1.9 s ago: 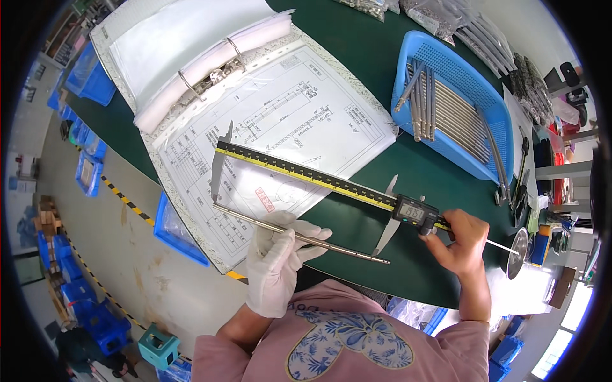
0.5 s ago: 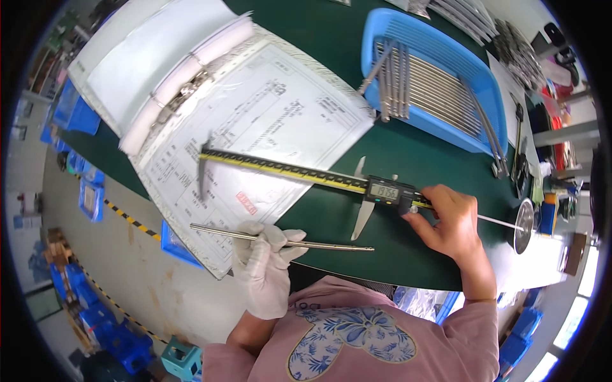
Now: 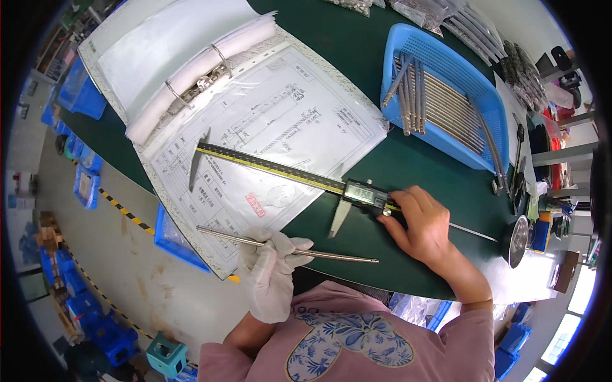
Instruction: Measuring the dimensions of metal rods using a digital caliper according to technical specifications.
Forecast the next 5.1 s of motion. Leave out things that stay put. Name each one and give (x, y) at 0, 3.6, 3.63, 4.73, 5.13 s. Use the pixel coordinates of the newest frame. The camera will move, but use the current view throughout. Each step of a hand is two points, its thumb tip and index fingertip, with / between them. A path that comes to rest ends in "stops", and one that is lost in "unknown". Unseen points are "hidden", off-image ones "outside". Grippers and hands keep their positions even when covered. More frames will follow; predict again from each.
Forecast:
long digital caliper: (330, 185) (316, 178) (316, 178) (303, 171) (295, 173)
steel rod: hidden hidden hidden (446, 126) (462, 106)
left hand: (268, 246)/(268, 232) (258, 248)/(262, 228) (260, 246)/(264, 225) (461, 107)/(448, 107) (475, 76)/(472, 91)

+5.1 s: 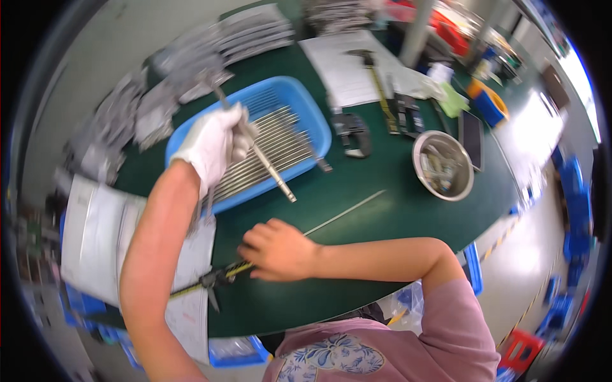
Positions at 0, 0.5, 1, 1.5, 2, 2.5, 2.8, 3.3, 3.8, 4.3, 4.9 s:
long digital caliper: (212, 278) (215, 274) (215, 274) (211, 272) (207, 274) (206, 278) (205, 277) (196, 277) (220, 271) (235, 228) (241, 232)
steel rod: (251, 141) hidden hidden hidden (222, 320) (218, 319) (219, 319) (221, 319) (222, 318) (224, 300) (220, 303)
left hand: (236, 107)/(244, 121) (110, 323)/(117, 310) (142, 311)/(145, 305) (157, 326)/(151, 321) (141, 337)/(146, 331) (143, 342)/(147, 340) (147, 342)/(150, 338) (156, 297)/(163, 295) (173, 329)/(170, 315) (192, 300)/(189, 286) (190, 301)/(187, 285)
right hand: (258, 276)/(246, 252) (443, 135)/(452, 122) (483, 147)/(485, 139) (245, 269)/(245, 252) (241, 278)/(240, 263) (247, 277)/(240, 262) (245, 286)/(243, 268) (244, 289)/(247, 271) (268, 288)/(251, 253) (327, 247)/(329, 218) (328, 247)/(335, 216)

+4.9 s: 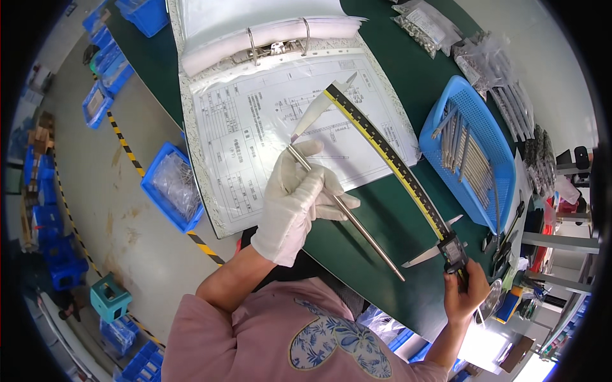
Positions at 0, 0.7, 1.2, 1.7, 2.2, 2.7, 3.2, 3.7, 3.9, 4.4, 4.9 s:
long digital caliper: (413, 186) (404, 198) (404, 208) (406, 209) (395, 214) (380, 206) (372, 207) (369, 205) (369, 205) (382, 242) (390, 285)
steel rod: (344, 210) (332, 211) (328, 220) (329, 219) (328, 220) (316, 223) (305, 225) (299, 224) (299, 226) (293, 226) (281, 217)
left hand: (317, 168)/(320, 147) (288, 157)/(295, 132) (282, 159)/(290, 133) (284, 158)/(292, 132) (307, 193)/(317, 169) (304, 210)/(314, 187) (294, 215)/(304, 194) (284, 212)/(294, 191) (283, 211)/(291, 191) (262, 200)/(281, 194) (238, 189)/(267, 208)
right hand: (444, 271)/(463, 261) (445, 271)/(463, 246) (434, 275)/(456, 266) (432, 273)/(453, 265) (423, 270)/(443, 263) (417, 267)/(438, 261) (414, 263)/(433, 256) (409, 260)/(430, 249) (409, 260)/(429, 248) (432, 283)/(449, 266) (456, 310)/(471, 290)

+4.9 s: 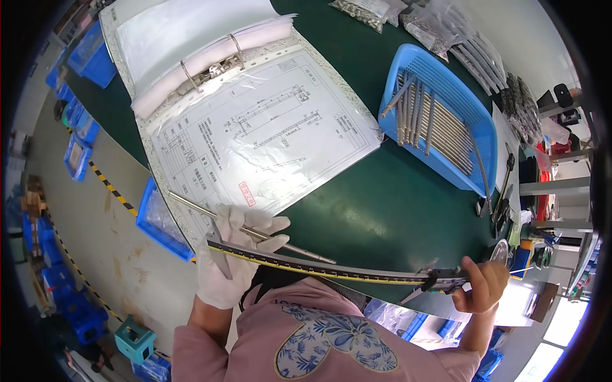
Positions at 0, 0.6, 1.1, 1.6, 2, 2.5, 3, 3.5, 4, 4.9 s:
long digital caliper: (373, 276) (395, 260) (408, 245) (446, 224) (558, 184) (497, 184) (475, 175) (503, 205) stops
steel rod: (251, 232) (279, 233) (294, 222) (286, 211) (307, 216) (301, 220) (268, 197) (303, 216) (439, 253) (445, 256)
small clear tube with blue label: hidden hidden hidden hidden hidden hidden hidden hidden (500, 258) (455, 257)
left hand: (205, 216)/(237, 227) (252, 224)/(268, 233) (310, 227)/(308, 241) (308, 225)/(302, 204) (272, 175)/(289, 193) (278, 177)/(283, 197) (262, 158)/(255, 176) (288, 150)/(278, 185) (462, 208)/(441, 239) (454, 241)/(455, 254)
right hand: (456, 285)/(470, 261) (453, 270)/(471, 232) (394, 260)/(420, 226) (370, 241)/(421, 231) (537, 129)/(537, 142) (495, 155)/(493, 157) (487, 140)/(486, 140) (511, 227)/(508, 231) (496, 271)/(498, 264) (460, 265)/(469, 258)

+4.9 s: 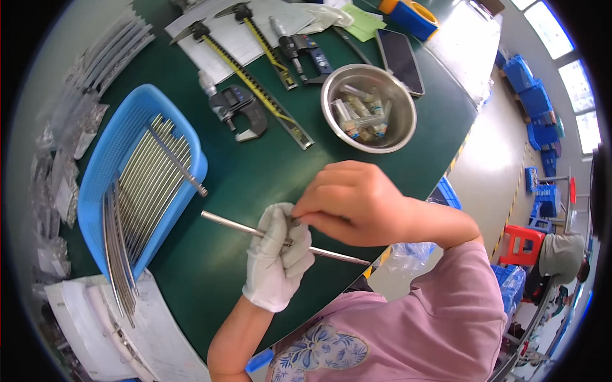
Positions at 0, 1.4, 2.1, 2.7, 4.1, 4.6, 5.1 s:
steel rod: (282, 240) (283, 251) (280, 251) (284, 249) (292, 237) (254, 268) (144, 169)
round steel bowl: (368, 108) (357, 123) (354, 151) (349, 152) (357, 146) (360, 145) (355, 147)
small clear tube with blue label: (290, 227) (282, 236) (283, 236) (286, 235) (291, 228) (366, 154) (449, 150)
small clear tube with blue label: hidden (337, 133) (337, 133) (331, 163) (318, 225) (382, 153) (450, 149)
left hand: (271, 211)/(294, 211) (262, 220)/(286, 227) (262, 218)/(289, 226) (266, 217)/(290, 226) (272, 207)/(299, 212) (225, 233)/(260, 263) (109, 134)/(111, 155)
right hand: (309, 217)/(298, 208) (375, 143)/(350, 112) (379, 159)/(364, 129) (353, 168)/(331, 134) (309, 224)/(304, 210) (370, 161)/(359, 140) (425, 139)/(441, 147)

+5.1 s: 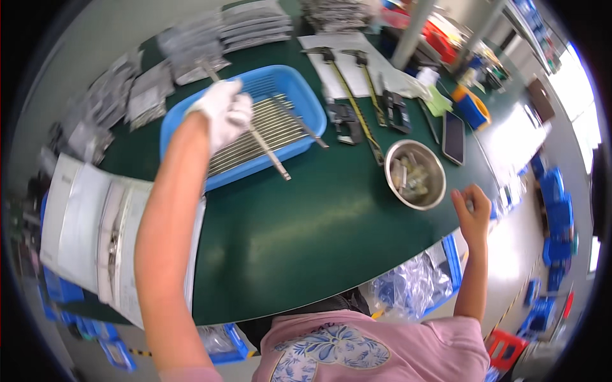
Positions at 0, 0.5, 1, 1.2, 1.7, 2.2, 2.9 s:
steel rod: (247, 124) (281, 122) (244, 148) stops
small clear tube with blue label: (470, 204) (433, 204) (298, 239) (244, 248) (227, 247) (229, 249) (258, 267)
small clear tube with blue label: (471, 207) (440, 205) (313, 229) (260, 236) (246, 239) (248, 243) (274, 262)
left hand: (243, 80)/(240, 94) (262, 84)/(271, 88) (176, 312)/(179, 304) (167, 342)/(163, 336) (172, 334)/(155, 330) stops
right hand: (455, 192)/(465, 201) (413, 199)/(423, 205) (283, 221)/(284, 232) (251, 203)/(229, 237) (240, 191)/(209, 223) (239, 195)/(211, 226) (249, 278)/(231, 259)

